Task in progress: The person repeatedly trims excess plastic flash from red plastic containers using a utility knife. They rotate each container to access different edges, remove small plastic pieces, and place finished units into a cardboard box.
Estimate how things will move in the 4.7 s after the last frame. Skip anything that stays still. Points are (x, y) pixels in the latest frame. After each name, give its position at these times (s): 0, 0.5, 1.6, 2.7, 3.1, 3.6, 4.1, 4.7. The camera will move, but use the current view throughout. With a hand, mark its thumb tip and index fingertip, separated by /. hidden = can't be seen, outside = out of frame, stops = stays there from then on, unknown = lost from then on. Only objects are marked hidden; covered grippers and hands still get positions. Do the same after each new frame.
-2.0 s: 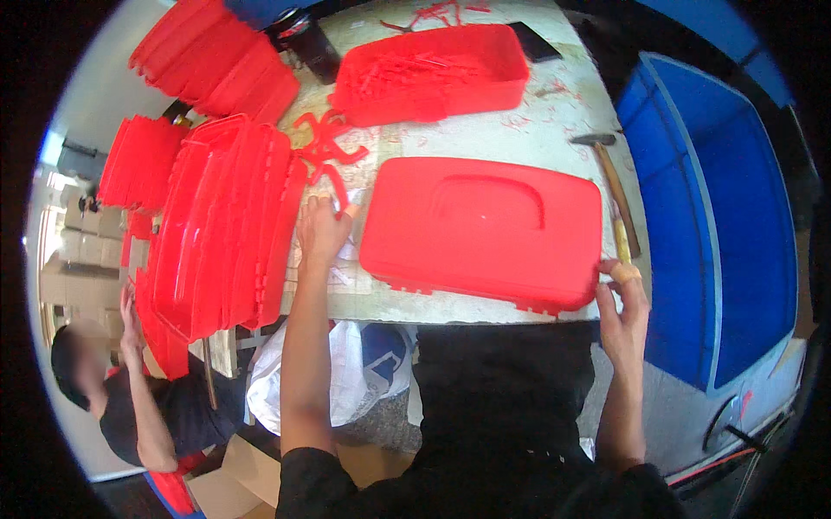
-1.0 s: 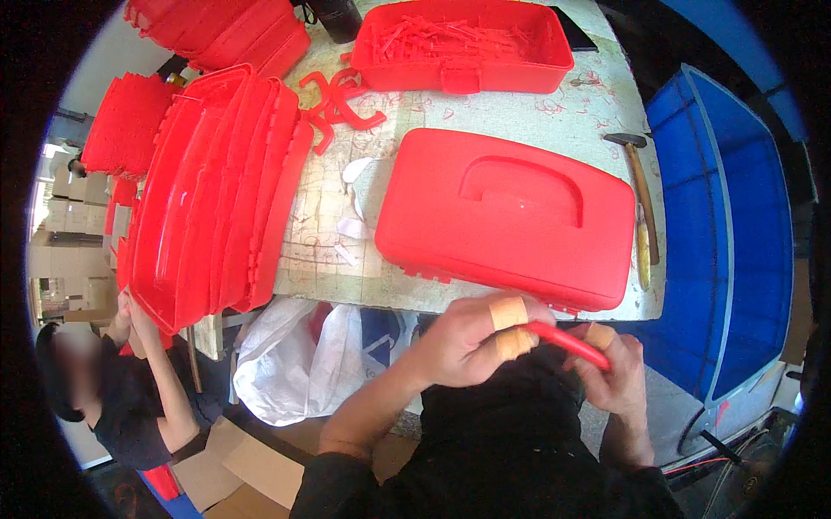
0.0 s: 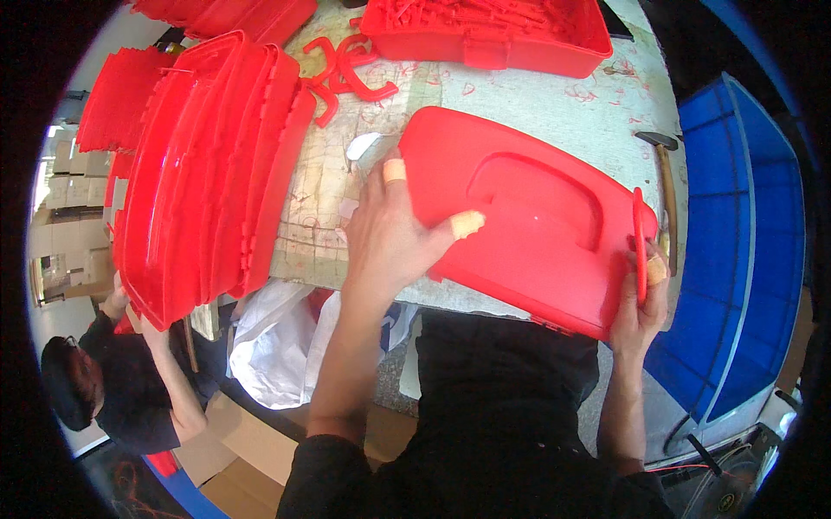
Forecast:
red plastic toolbox lid: (522, 221) (529, 223) (574, 202) (578, 201) (549, 204) (510, 218) (525, 231) (521, 241)
red U-shaped plastic handle: (639, 244) (655, 249) (713, 280) (713, 272) (683, 292) (653, 313) (616, 231) (751, 232)
left hand: (468, 215)/(407, 157) (457, 202)/(411, 140) (413, 232)/(398, 119) (406, 100)/(424, 84) (430, 66)/(433, 92) (429, 106)/(431, 119) (465, 113)/(456, 107) (462, 107)/(447, 107)
right hand: (633, 272)/(637, 249) (636, 270)/(643, 246) (698, 297)/(696, 272) (707, 289)/(702, 265) (679, 309)/(673, 286) (649, 333)/(647, 311) (604, 213)/(588, 210) (778, 226)/(763, 198)

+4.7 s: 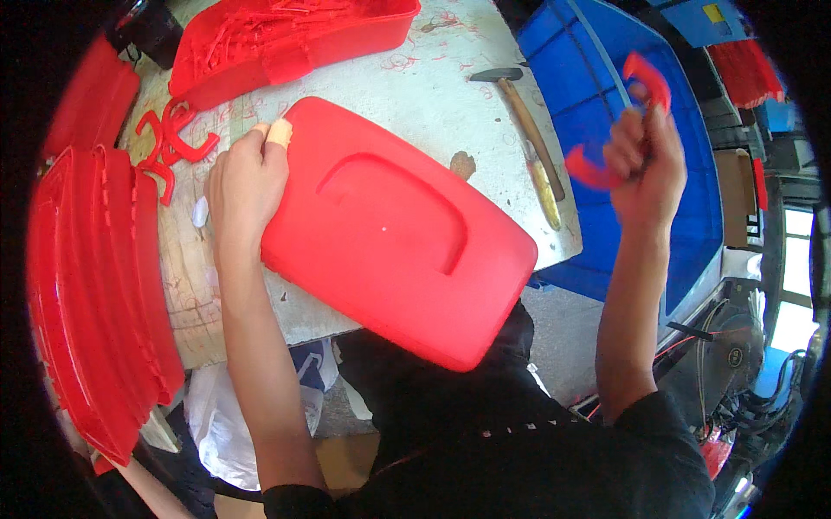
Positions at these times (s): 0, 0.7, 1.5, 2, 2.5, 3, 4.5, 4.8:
red plastic toolbox lid: (393, 231) (378, 240) (338, 227) (331, 191) (347, 356) (489, 263) (360, 225) (367, 245)
red U-shaped plastic handle: (630, 123) (542, 264) (532, 220) (533, 209) (511, 242) (590, 236) (550, 162) (537, 137)
left hand: (274, 131)/(266, 135) (194, 125)/(220, 135) (68, 128)/(97, 98) (100, 72)/(130, 53) outside unknown
right hand: (662, 105)/(633, 85) (540, 263)/(532, 237) (540, 207)/(522, 183) (542, 190)/(526, 170) (511, 224)/(493, 218) (576, 244)/(585, 210) (552, 170)/(544, 157) (463, 195)/(464, 156)

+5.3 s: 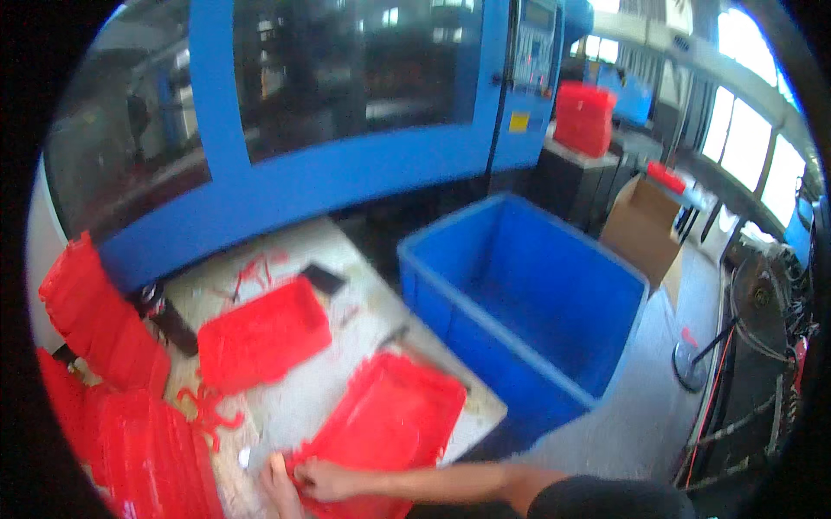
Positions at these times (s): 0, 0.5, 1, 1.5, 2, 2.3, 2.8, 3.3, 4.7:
red plastic toolbox lid: (387, 426) (415, 443) (411, 465) (360, 482) (357, 483) (357, 488) (357, 474) (360, 366) (254, 301)
red plastic toolbox lid: hidden hidden hidden hidden (506, 336) (506, 336) (506, 336) (506, 336) (516, 360)
thin red plastic strip: hidden hidden (469, 326) (397, 385) stops
left hand: (275, 454)/(281, 453) (341, 462)/(326, 448) (327, 475)/(315, 465) (279, 478)/(261, 461) (338, 426)/(315, 419) (335, 427)/(313, 422) (314, 451)/(309, 446) (339, 432)/(342, 410) (358, 451)/(349, 441)
right hand: (304, 491)/(302, 483) (345, 477)/(340, 481) (433, 340)/(425, 343) (395, 369)/(393, 348) (368, 420)/(366, 411) (364, 466)/(363, 460) (402, 419)/(399, 392) (464, 347)/(453, 344) (507, 370)/(515, 361)

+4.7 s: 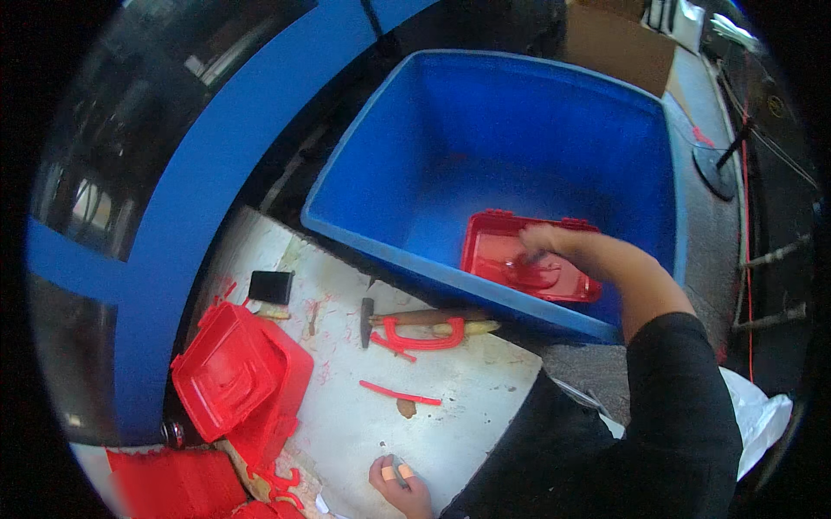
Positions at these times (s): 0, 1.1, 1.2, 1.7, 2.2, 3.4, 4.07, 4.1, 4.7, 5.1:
red plastic toolbox lid: (530, 257) (373, 517) (393, 501) (417, 480) (391, 512) (309, 484) (305, 472) (300, 475) (425, 482) (456, 465)
thin red plastic strip: (400, 394) hidden hidden (388, 391) (465, 500) (562, 509) (525, 483) (523, 482) (456, 474) (410, 464)
left hand: (399, 465)/(386, 458) outside outside outside (476, 503)/(437, 479) (238, 510)/(239, 484) (251, 514)/(246, 484) (249, 513)/(241, 484) (496, 475)/(476, 470) (362, 432)/(350, 418)
right hand: (524, 265)/(529, 246) outside outside/(444, 518) (409, 387)/(412, 374) (497, 486)/(492, 480) (577, 497)/(570, 494) (535, 469)/(539, 473) (534, 468)/(537, 472) (440, 408)/(438, 403) (393, 407)/(395, 400)

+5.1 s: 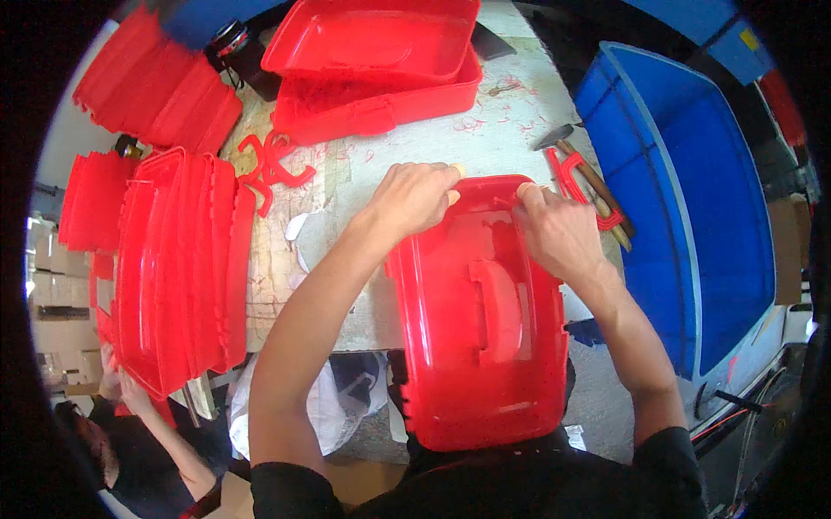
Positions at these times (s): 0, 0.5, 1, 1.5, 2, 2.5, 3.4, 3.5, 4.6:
thin red plastic strip: (502, 264) (480, 200) (481, 203) hidden hidden hidden hidden hidden hidden
left hand: (450, 198)/(454, 178) (461, 208)/(454, 195) (463, 226)/(459, 204) (475, 219)/(455, 205) (472, 216)/(450, 206) (463, 212)/(452, 203) (470, 208)/(450, 200) stops
right hand: (523, 208)/(530, 205) (496, 203)/(498, 186) (490, 216)/(495, 204) (494, 207)/(506, 208) (497, 210)/(512, 210) (503, 214)/(509, 220) (496, 198)/(507, 201) (500, 199)/(508, 201) (499, 202)/(506, 208)

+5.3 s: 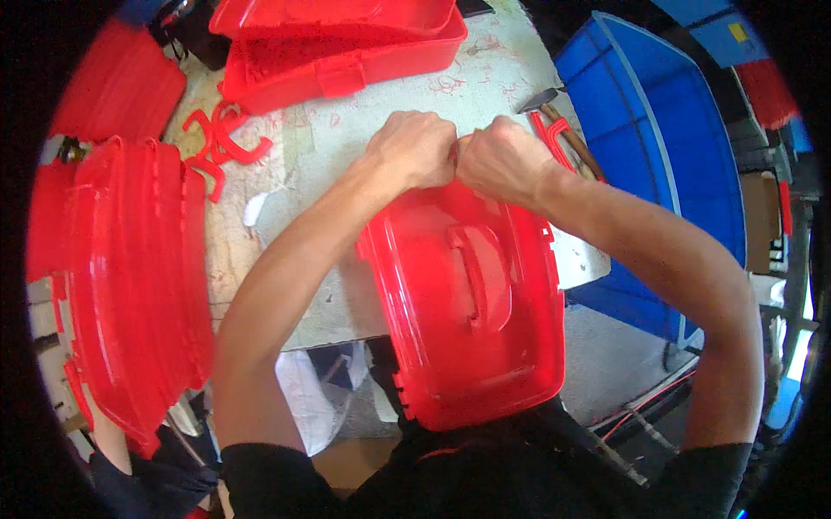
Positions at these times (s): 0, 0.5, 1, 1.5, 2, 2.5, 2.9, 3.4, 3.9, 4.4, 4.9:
red plastic toolbox lid: (467, 288) (463, 282) (463, 282) (449, 275) (408, 251) (433, 263) (458, 276) (466, 283) (467, 279) (472, 283) (473, 287)
thin red plastic strip: (539, 127) (539, 127) (539, 127) (558, 140) (576, 153) (653, 241) (534, 182) (454, 152) hidden hidden hidden
left hand: (444, 159)/(433, 154) (445, 158)/(431, 151) (439, 164)/(424, 157) (442, 164)/(427, 148) (282, 308)/(268, 309) (499, 183)/(500, 158) (423, 166)/(399, 150) (427, 174)/(420, 155) (423, 169)/(410, 160) (418, 167)/(409, 162) (418, 163)/(415, 157)
right hand: (479, 159)/(491, 166) (482, 154)/(489, 160) (482, 152)/(489, 152) (498, 128)/(511, 121) (566, 136)/(557, 138) (642, 247)/(618, 222) (526, 194)/(519, 196) (453, 167)/(467, 166) (451, 166)/(465, 171) (457, 159)/(464, 159) (461, 154)/(470, 160)

